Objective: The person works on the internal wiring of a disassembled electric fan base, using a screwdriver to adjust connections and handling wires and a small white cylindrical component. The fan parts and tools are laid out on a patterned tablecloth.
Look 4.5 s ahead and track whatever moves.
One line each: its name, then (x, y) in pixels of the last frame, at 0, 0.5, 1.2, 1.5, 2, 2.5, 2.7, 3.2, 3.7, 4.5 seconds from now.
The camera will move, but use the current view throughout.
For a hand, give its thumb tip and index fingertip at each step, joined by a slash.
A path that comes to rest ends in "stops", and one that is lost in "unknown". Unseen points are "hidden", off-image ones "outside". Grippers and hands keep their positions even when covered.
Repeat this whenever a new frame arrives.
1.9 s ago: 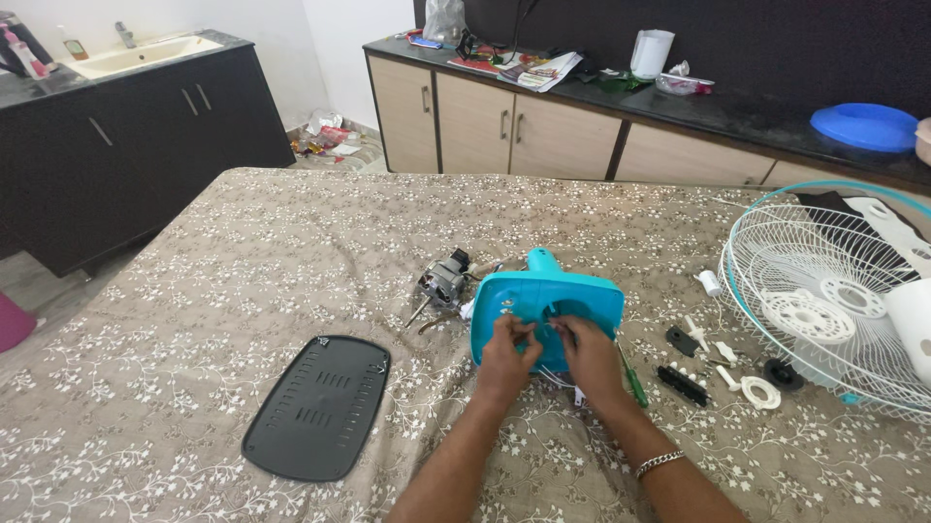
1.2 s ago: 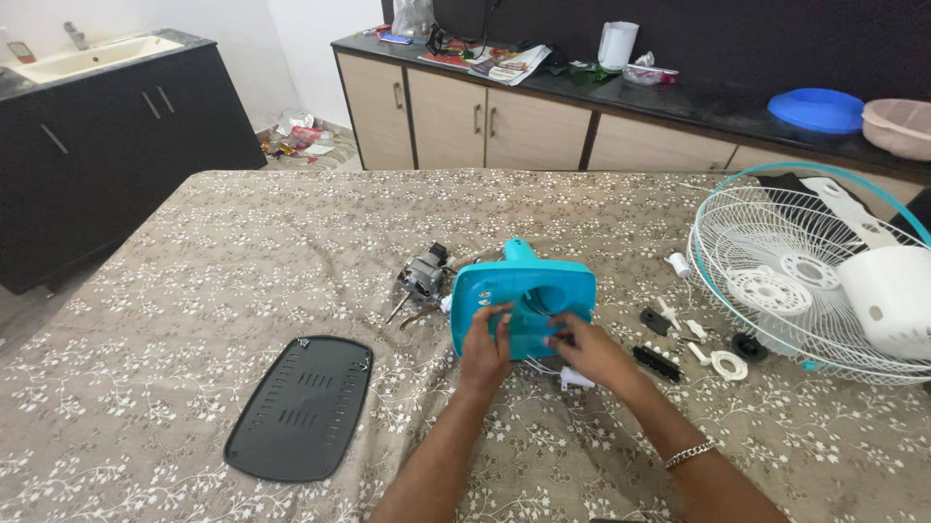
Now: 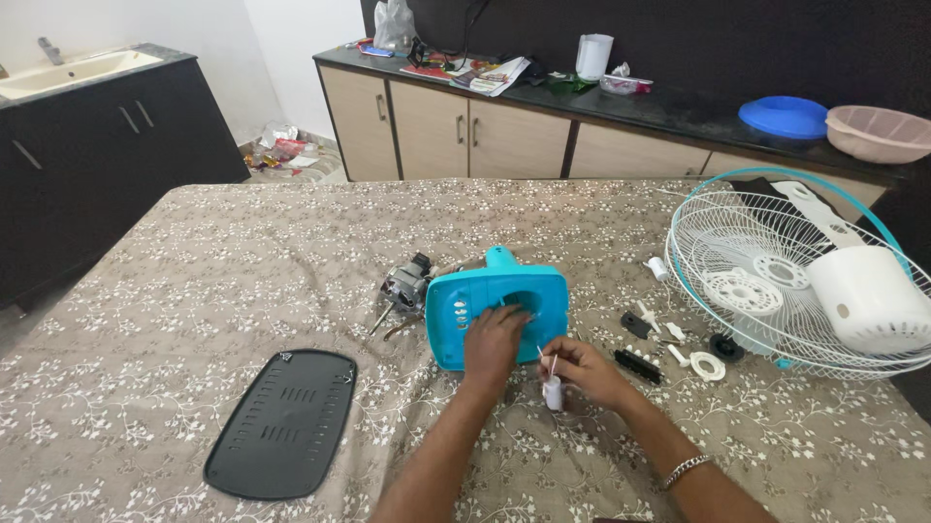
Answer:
white cylindrical capacitor with wire leads: (553, 394) (544, 354) (538, 360) (537, 356) (532, 346) (527, 372) stops
left hand: (520, 327)/(526, 315) (513, 317)/(509, 310) (509, 319)/(505, 305) (508, 320)/(509, 303) (506, 321)/(509, 312) (507, 323)/(507, 314) (508, 322)/(505, 316) (505, 321)/(504, 317) (499, 328)/(506, 317) (492, 326)/(504, 314)
right hand: (546, 362)/(544, 363) (532, 318)/(527, 309) (523, 323)/(518, 318) (521, 322)/(516, 317) (522, 326)/(518, 322) (522, 320)/(511, 329) (518, 319)/(511, 323) stops

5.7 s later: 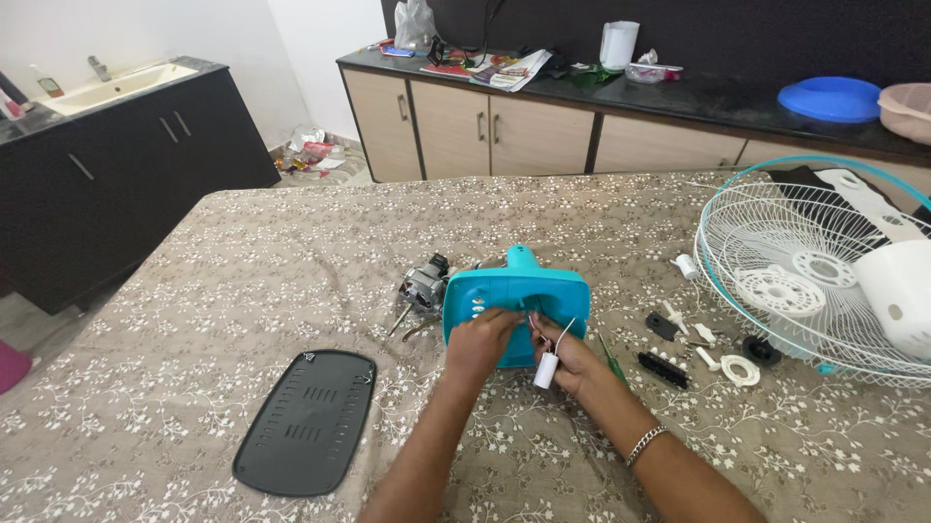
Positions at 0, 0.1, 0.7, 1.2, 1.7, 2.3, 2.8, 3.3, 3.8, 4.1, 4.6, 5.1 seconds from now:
left hand: (517, 323)/(521, 318) (519, 322)/(522, 316) (522, 319)/(520, 318) (510, 322)/(514, 314) (518, 322)/(520, 317) (516, 315)/(520, 314) (518, 324)/(525, 316) (524, 320)/(522, 318) (521, 320)/(522, 316) (522, 320)/(525, 320) (520, 316)/(522, 317) (546, 346)/(538, 329)

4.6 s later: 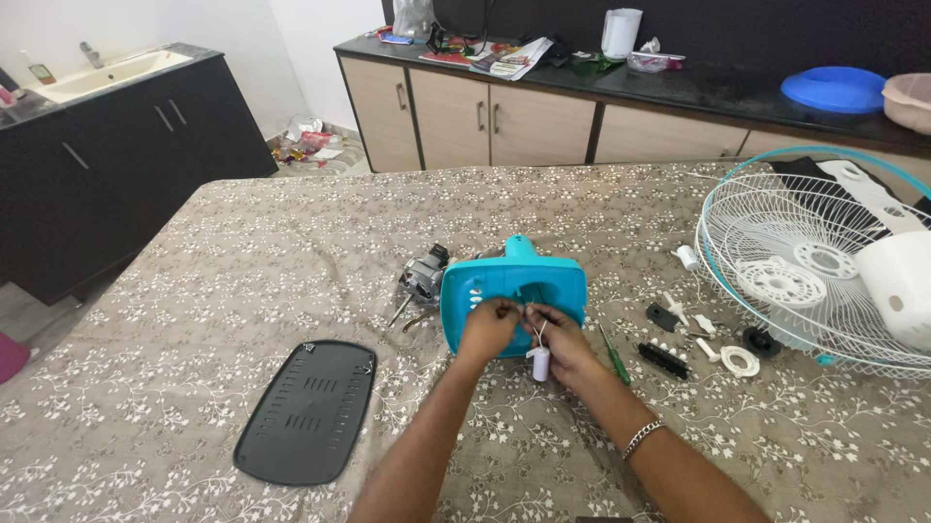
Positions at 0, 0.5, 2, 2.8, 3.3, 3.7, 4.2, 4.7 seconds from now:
white cylindrical capacitor with wire leads: (540, 363) (539, 361) (521, 357) stops
left hand: (519, 307)/(521, 309) (545, 338)/(537, 321) (524, 316)/(524, 299) (520, 317)/(523, 300) (520, 317)/(522, 304) (523, 319)/(526, 307) (521, 316)/(520, 301) (517, 324)/(531, 308)
right hand: (531, 312)/(527, 308) (542, 310)/(536, 308) (550, 316)/(544, 310) (544, 327)/(531, 318) (545, 326)/(530, 321) (567, 308)/(552, 307) (600, 309)/(601, 293) (592, 309)/(595, 296)

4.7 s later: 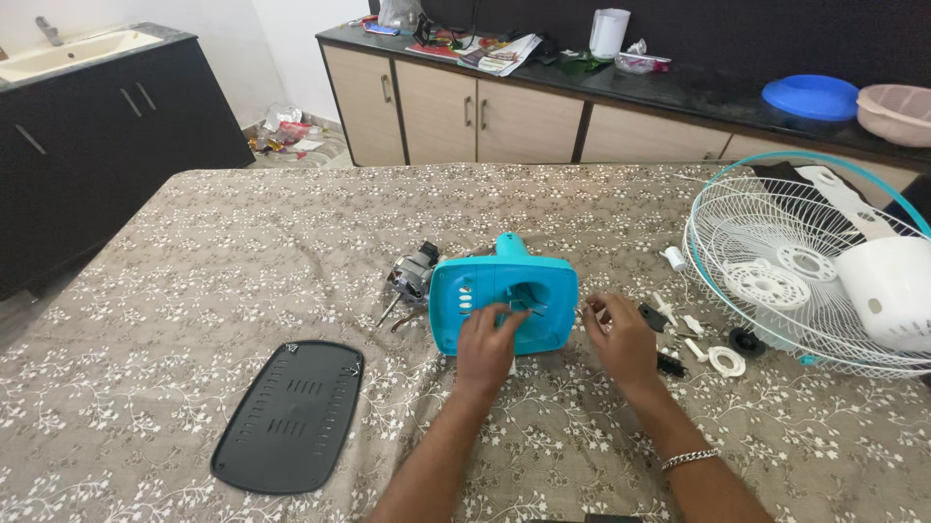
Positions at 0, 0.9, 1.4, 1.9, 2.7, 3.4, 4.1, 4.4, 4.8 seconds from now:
left hand: (512, 327)/(526, 311) (533, 322)/(535, 314) (529, 312)/(523, 308) (516, 318)/(509, 313) (518, 331)/(515, 319) (515, 327)/(516, 319) (551, 317)/(543, 295) (553, 317)/(542, 301) (548, 308)/(542, 306)
right hand: (587, 312)/(591, 299) (564, 332)/(569, 321) (557, 337)/(562, 327) (531, 330)/(527, 312) (529, 318)/(521, 311) (531, 317)/(524, 311) (574, 315)/(579, 316) stops

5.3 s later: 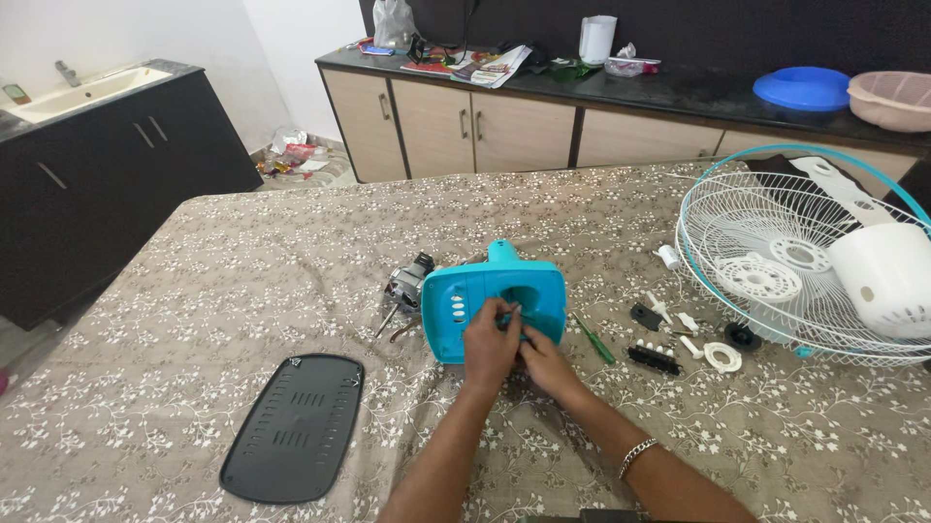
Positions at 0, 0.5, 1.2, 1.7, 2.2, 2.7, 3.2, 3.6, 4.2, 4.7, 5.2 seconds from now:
left hand: (519, 310)/(508, 309) (515, 317)/(496, 314) (512, 325)/(496, 316) (508, 323)/(496, 313) (510, 324)/(493, 317) (504, 324)/(492, 312) stops
right hand: (519, 340)/(511, 323) (527, 311)/(519, 307) (522, 315)/(514, 307) (518, 318)/(511, 309) (518, 315)/(510, 310) (519, 312)/(513, 306) (511, 319)/(507, 310) stops

